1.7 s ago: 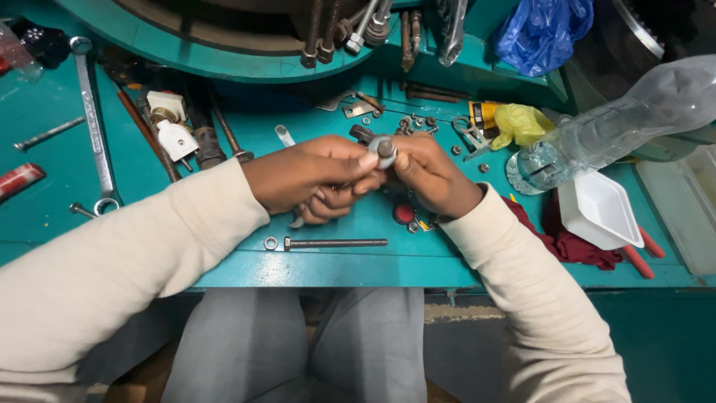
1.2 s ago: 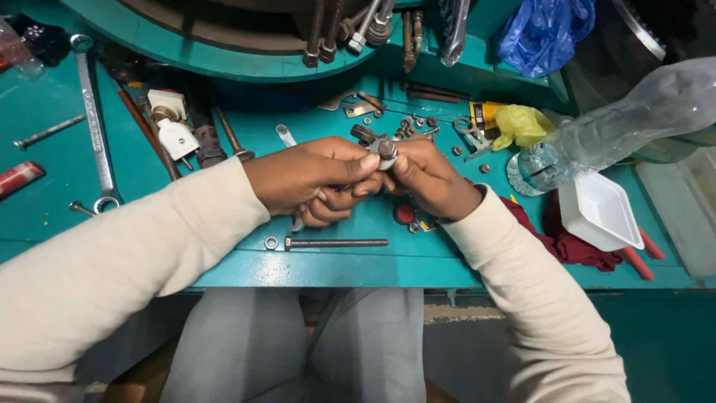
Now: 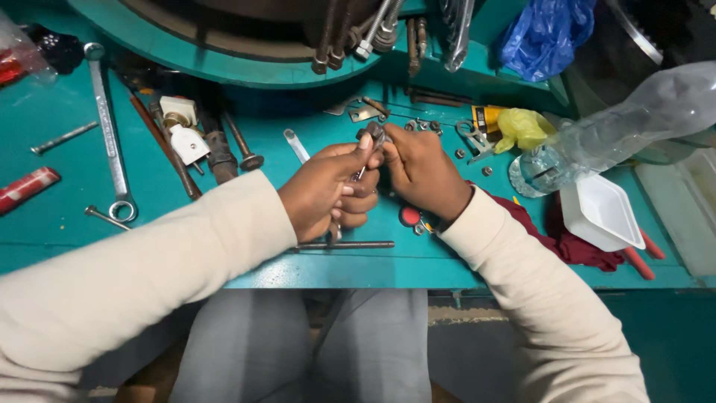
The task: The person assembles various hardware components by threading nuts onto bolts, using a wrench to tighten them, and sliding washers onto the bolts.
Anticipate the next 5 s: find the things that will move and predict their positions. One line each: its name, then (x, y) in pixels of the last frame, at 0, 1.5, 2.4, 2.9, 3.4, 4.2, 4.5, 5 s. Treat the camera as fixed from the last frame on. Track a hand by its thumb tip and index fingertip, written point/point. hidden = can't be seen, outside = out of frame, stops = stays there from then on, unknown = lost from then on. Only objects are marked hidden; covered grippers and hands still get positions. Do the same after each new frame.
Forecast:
long steel bolt with nut: (374, 134) (377, 137) (362, 115) (373, 109) (375, 131) (381, 144) (385, 127) (361, 127)
long chrome ring wrench: (109, 132) (109, 132) (109, 132) (111, 166) (61, 154) (80, 118) (8, 114) (451, 202)
left hand: (366, 132)/(371, 168) (377, 138)/(384, 134) (390, 207)/(397, 151) (378, 199)/(386, 150) (373, 190)/(381, 147) (361, 178)/(372, 145) (360, 173)/(373, 144) (363, 170)/(377, 150)
right hand: (378, 145)/(377, 141) (457, 97)/(432, 106) (72, 145)/(77, 123) (92, 126)/(67, 78) (66, 144)/(23, 126) (67, 120)/(52, 100) (138, 142)/(87, 114) (440, 218)/(431, 198)

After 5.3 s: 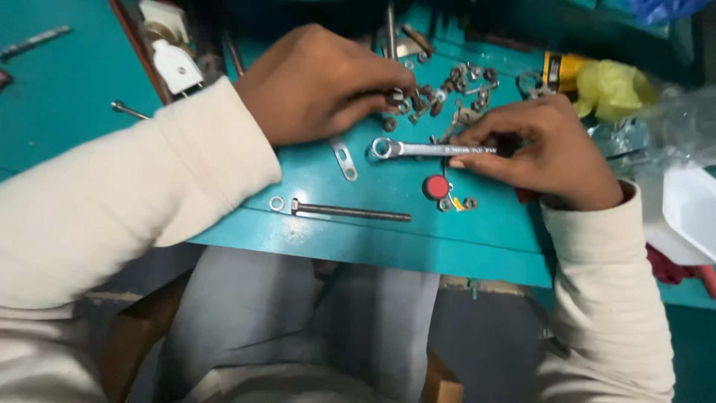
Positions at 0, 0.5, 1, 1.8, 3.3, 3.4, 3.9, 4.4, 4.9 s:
long steel bolt with nut: (392, 47) (396, 58) (398, 59) (442, 100) (459, 102) (465, 106) (470, 127) (393, 155) (405, 143)
long chrome ring wrench: (468, 150) (450, 150) (446, 151) (454, 166) (429, 176) stops
left hand: (383, 109)/(406, 81) (384, 119)/(409, 97) (389, 118)/(411, 96) (370, 142)/(407, 139) (364, 156)/(421, 149) (370, 156)/(427, 149) (350, 127)/(399, 127) (354, 146)/(378, 131) (348, 144)/(377, 132)
right hand: (462, 167)/(460, 145) (459, 167)/(447, 137) (454, 168)/(447, 142) (466, 180)/(466, 165) (471, 109)/(457, 91) (479, 99)/(468, 101) (474, 126)/(478, 117) (389, 159)/(393, 146) (403, 142)/(403, 132)

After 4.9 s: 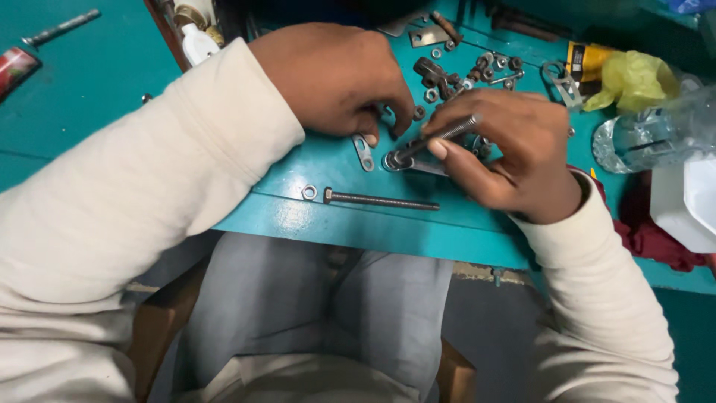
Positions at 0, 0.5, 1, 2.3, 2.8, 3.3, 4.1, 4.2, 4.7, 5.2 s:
long steel bolt with nut: (434, 140) (429, 152) (426, 151) (431, 146) (428, 142) (429, 137) (430, 136) (428, 135) (439, 119) (442, 117)
small open-end wrench: hidden hidden hidden (406, 112) (365, 144) (352, 150) (363, 147) (364, 146) (381, 143) hidden
long chrome ring wrench: (439, 170) (439, 170) (439, 170) (439, 170) (439, 170) (439, 170) (455, 175) (454, 174) (458, 171) (457, 163)
left hand: (370, 136)/(400, 126) (371, 137)/(406, 125) (406, 114)/(440, 88) (401, 120)/(428, 103) (360, 127)/(379, 129) (345, 139)/(369, 137) (359, 140)/(365, 136) (361, 141)/(362, 137) (383, 162)/(371, 136) (406, 151)/(426, 128)
right hand: (432, 139)/(434, 128) (424, 157)/(425, 143) (420, 159)/(423, 144) (443, 131)/(453, 109) (445, 126)/(451, 104) (420, 147)/(422, 117) (421, 147)/(421, 131) (420, 148)/(420, 135) (418, 137)/(424, 123) (425, 122)/(431, 109)

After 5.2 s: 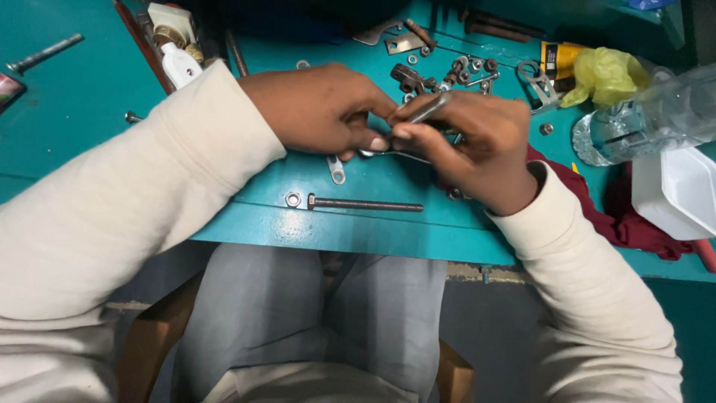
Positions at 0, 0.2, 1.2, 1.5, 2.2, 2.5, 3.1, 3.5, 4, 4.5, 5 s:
long steel bolt with nut: (416, 118) (429, 105) (443, 86) (450, 87) (430, 107) (401, 124) (421, 120) (409, 140) (413, 135) (416, 124) (459, 83)
small open-end wrench: hidden hidden hidden hidden (383, 87) (388, 83) (390, 78) (373, 91) (382, 86) (385, 83) (397, 66)
long chrome ring wrench: (426, 161) (435, 158) (450, 138) (449, 140) (468, 152) (465, 141) (467, 140) (467, 141) (471, 143) (469, 144) (482, 142)
left hand: (385, 153)/(405, 130) (395, 139)/(396, 131) (412, 109)/(436, 84) (408, 118)/(424, 94) (394, 97)/(402, 56) (400, 86)/(398, 54) (396, 83)/(393, 59) (379, 96)/(385, 85) (375, 90)/(374, 79) (380, 89)/(382, 76) (402, 75)/(402, 60)
right hand: (400, 124)/(405, 111) (411, 109)/(417, 100) (405, 135)/(400, 101) (413, 118)/(411, 142) (431, 96)/(406, 87) (431, 93)/(415, 75) (435, 93)/(416, 73) (433, 108)/(416, 84) (435, 107)/(414, 86) (435, 99)/(415, 78) (452, 70)/(430, 44)

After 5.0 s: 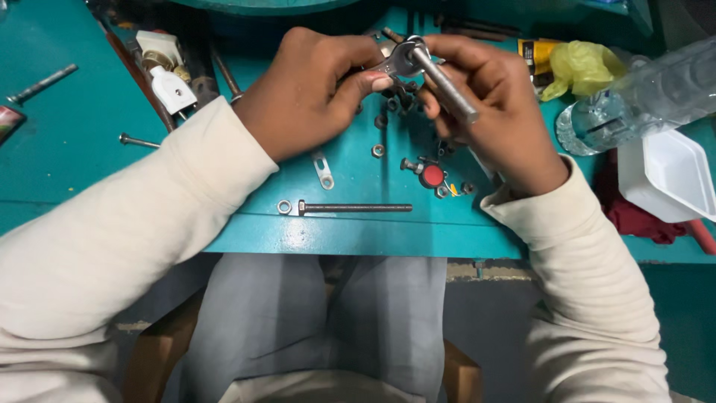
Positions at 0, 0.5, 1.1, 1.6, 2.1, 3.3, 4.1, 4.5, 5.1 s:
long steel bolt with nut: (442, 83) (404, 128) (402, 158) (397, 172) (398, 176) (419, 99) (381, 116) (388, 126) (377, 144)
small open-end wrench: (379, 71) (374, 85) (362, 109) (363, 129) (367, 136) (384, 76) (377, 70) (382, 75) (375, 92)
long chrome ring wrench: (468, 140) (459, 141) (462, 155) (461, 162) (459, 165) (471, 144) (469, 131) (473, 127) (485, 136)
long dark hex bolt: (356, 208) (356, 208) (356, 208) (356, 208) (356, 208) (356, 208) (356, 208) (356, 208) (346, 196)
left hand: (385, 79)/(384, 65) (372, 93)/(370, 79) (355, 112)/(351, 104) (335, 128)/(341, 119) (343, 136)/(347, 127) (388, 86)/(386, 74) (379, 81)/(377, 68) (366, 85)/(367, 69) (339, 99)/(354, 82)
right hand: (434, 71)/(411, 47) (419, 101)/(399, 77) (418, 126)/(392, 108) (410, 139)/(385, 126) (409, 143)/(384, 132) (433, 77)/(413, 57) (424, 83)/(429, 51) (426, 84)/(421, 51) (411, 115)/(402, 83)

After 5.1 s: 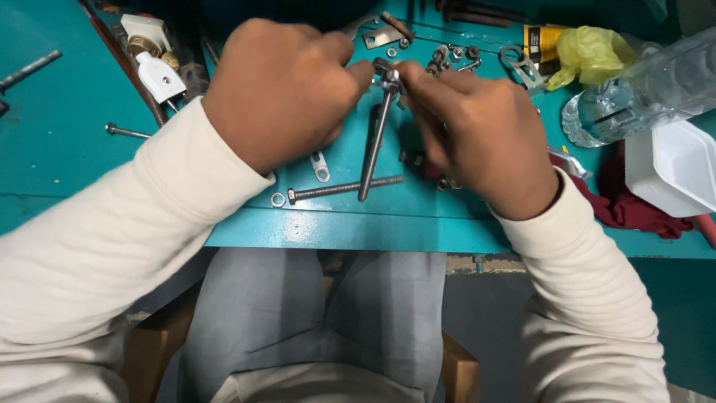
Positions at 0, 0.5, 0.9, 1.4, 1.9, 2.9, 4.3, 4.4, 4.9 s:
long steel bolt with nut: (377, 134) (374, 129) (369, 135) (372, 147) (380, 121) (373, 185) (386, 186) (385, 195) (391, 156)
small open-end wrench: (375, 81) (375, 71) (370, 81) (367, 91) (376, 69) (361, 130) hidden hidden hidden
long chrome ring wrench: (488, 125) (474, 123) (468, 125) (471, 125) (481, 113) (481, 136) (506, 129) (508, 126) (513, 118)
left hand: (338, 88)/(353, 70) (349, 75)/(354, 67) (342, 88)/(345, 79) (336, 89)/(346, 82) (355, 73)/(359, 61) (315, 126)/(302, 120) (363, 131)/(357, 125) (371, 129)/(357, 123) (348, 107)/(335, 109)
right hand: (412, 104)/(403, 71) (412, 95)/(406, 52) (398, 101)/(394, 66) (390, 112)/(388, 75) (407, 88)/(411, 46) (386, 143)/(377, 113) (410, 143)/(411, 125) (413, 138)/(407, 111) (414, 123)/(405, 88)

